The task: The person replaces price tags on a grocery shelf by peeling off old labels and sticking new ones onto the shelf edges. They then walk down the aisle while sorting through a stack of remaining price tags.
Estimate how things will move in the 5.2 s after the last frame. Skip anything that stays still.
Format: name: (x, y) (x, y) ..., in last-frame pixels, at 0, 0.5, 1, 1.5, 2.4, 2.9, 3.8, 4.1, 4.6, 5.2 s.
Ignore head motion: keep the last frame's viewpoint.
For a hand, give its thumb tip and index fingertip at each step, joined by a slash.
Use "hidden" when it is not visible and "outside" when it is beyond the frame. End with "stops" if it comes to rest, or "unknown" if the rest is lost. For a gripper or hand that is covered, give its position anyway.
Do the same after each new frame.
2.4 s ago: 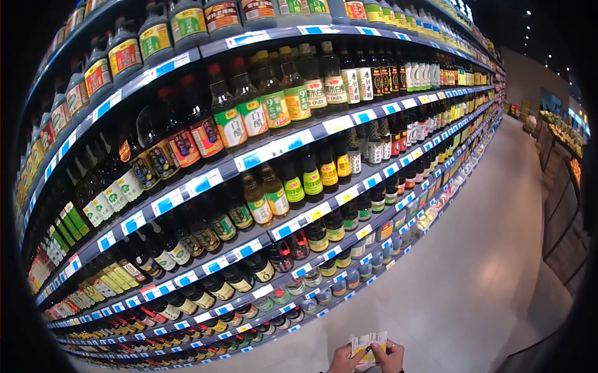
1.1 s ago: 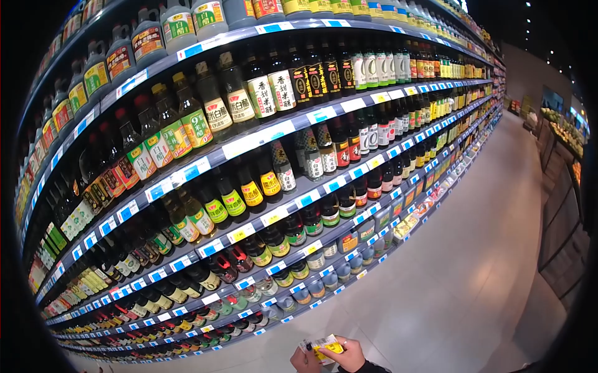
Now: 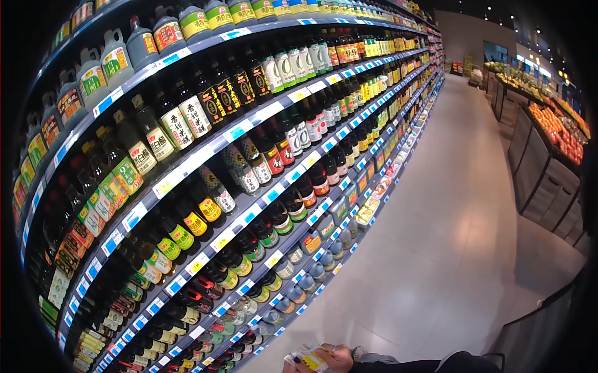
stack of yellow and white price tags: (306, 360) (307, 361) (307, 365) (307, 366) (309, 364) (313, 358) (302, 360) (303, 364) (335, 357) (385, 280)
left hand: (295, 358)/(304, 364) (298, 360)/(303, 362) (294, 363)/(300, 361) (293, 366)/(300, 365) (296, 363)/(304, 365) (297, 363)/(300, 367) (289, 362)/(291, 362) (297, 362)/(298, 362) (334, 355)/(328, 357) (376, 279)/(372, 282)
right hand: (318, 355)/(314, 352) (318, 352)/(317, 355) (315, 354)/(316, 360) (314, 357)/(317, 364) (318, 354)/(323, 362) (320, 349)/(318, 354) (309, 352)/(304, 350) (305, 363)/(301, 353) (338, 349)/(333, 346) (398, 279)/(398, 275)

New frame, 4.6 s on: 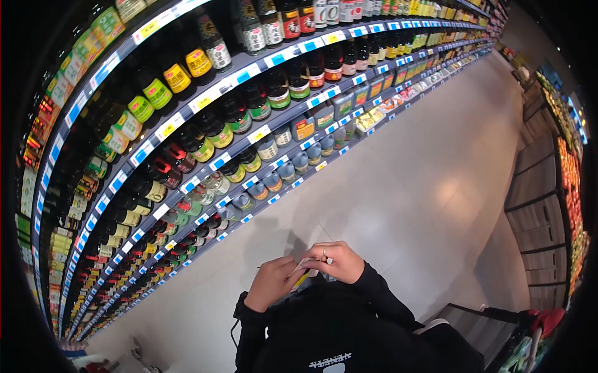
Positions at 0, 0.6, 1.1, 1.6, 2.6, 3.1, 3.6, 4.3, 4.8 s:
stack of yellow and white price tags: (304, 273) (385, 194) (431, 136) (466, 108) (479, 82) (477, 73) stops
left hand: (303, 271)/(294, 271) (376, 188)/(372, 190) (427, 127)/(422, 127) (459, 101)/(458, 99) (477, 81)/(476, 78) (475, 74)/(474, 71) (471, 75)/(469, 71) (469, 70)/(468, 71) (476, 73)/(471, 70)
right hand: (310, 264)/(304, 258) (399, 200)/(399, 194) (440, 144)/(438, 140) (472, 110)/(468, 107) (483, 82)/(482, 82) (480, 70)/(476, 68) (475, 72)/(471, 70) stops

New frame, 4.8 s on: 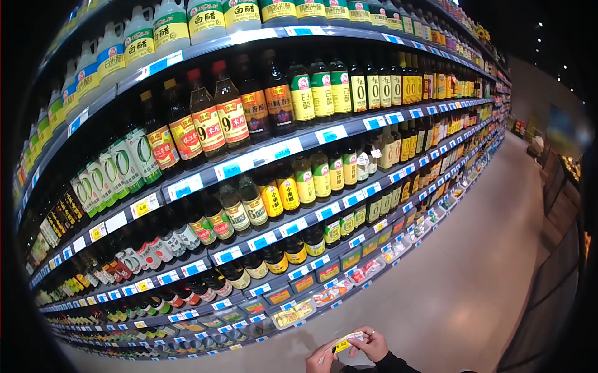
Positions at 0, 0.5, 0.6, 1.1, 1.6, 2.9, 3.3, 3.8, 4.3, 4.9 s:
stack of yellow and white price tags: (345, 343) (334, 354) (339, 351) (379, 338) (435, 305) (492, 218) (493, 219) (491, 220) (491, 219) (493, 223)
left hand: (336, 357)/(333, 347) (345, 360)/(343, 354) (352, 356)/(349, 350) (381, 342)/(381, 337) (435, 312)/(433, 308) (494, 219)/(493, 221) (494, 222)/(490, 220) (491, 225)/(493, 227) (493, 221)/(494, 223) (496, 223)/(494, 220)
right hand: (352, 341)/(352, 334) (349, 343)/(347, 344) (352, 339)/(349, 341) (398, 329)/(390, 328) (450, 299)/(446, 293) (497, 215)/(496, 216) (498, 213)/(497, 214) (495, 212)/(495, 216) (495, 213)/(494, 213) (495, 219)/(495, 218)

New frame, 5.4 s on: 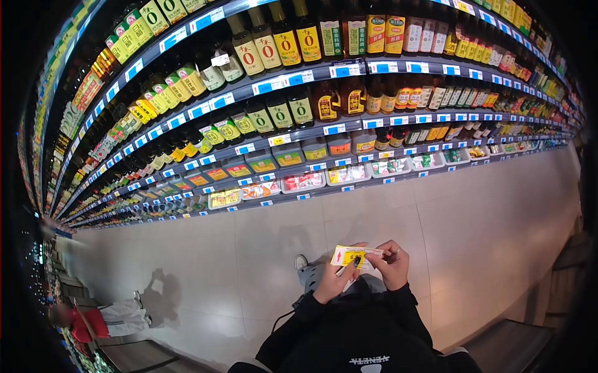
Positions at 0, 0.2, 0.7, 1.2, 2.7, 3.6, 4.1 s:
stack of yellow and white price tags: (353, 257) (353, 255) (306, 264) (229, 264) (172, 257) (145, 266) (120, 257)
left hand: (355, 261)/(360, 250) (352, 265)/(357, 259) (302, 271)/(309, 277) (231, 271)/(227, 255) (174, 262)/(170, 249) (139, 278)/(146, 268) (115, 268)/(122, 262)
right hand: (371, 254)/(375, 253) (369, 253)/(374, 252) (317, 266)/(322, 258) (237, 257)/(238, 248) (176, 249)/(175, 239) (147, 258)/(145, 250) (120, 248)/(120, 244)

